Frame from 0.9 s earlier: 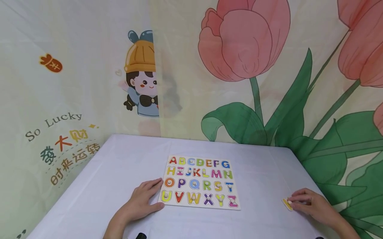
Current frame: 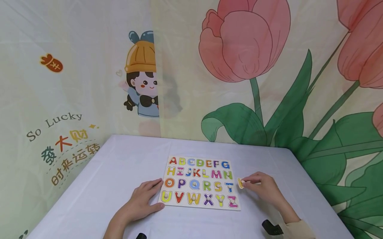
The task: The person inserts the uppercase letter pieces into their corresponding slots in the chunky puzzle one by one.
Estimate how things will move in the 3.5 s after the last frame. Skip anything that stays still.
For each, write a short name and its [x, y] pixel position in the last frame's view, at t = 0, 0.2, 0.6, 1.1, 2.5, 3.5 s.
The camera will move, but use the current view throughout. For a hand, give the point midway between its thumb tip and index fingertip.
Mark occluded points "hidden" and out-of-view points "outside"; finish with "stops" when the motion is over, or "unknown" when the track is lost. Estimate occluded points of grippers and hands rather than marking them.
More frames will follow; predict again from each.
yellow letter H puzzle piece: [241, 183] [231, 181] [209, 177] [188, 172] [170, 171] hidden
right hand: [241, 184] [231, 181] [209, 176] [188, 171] [169, 171] unknown

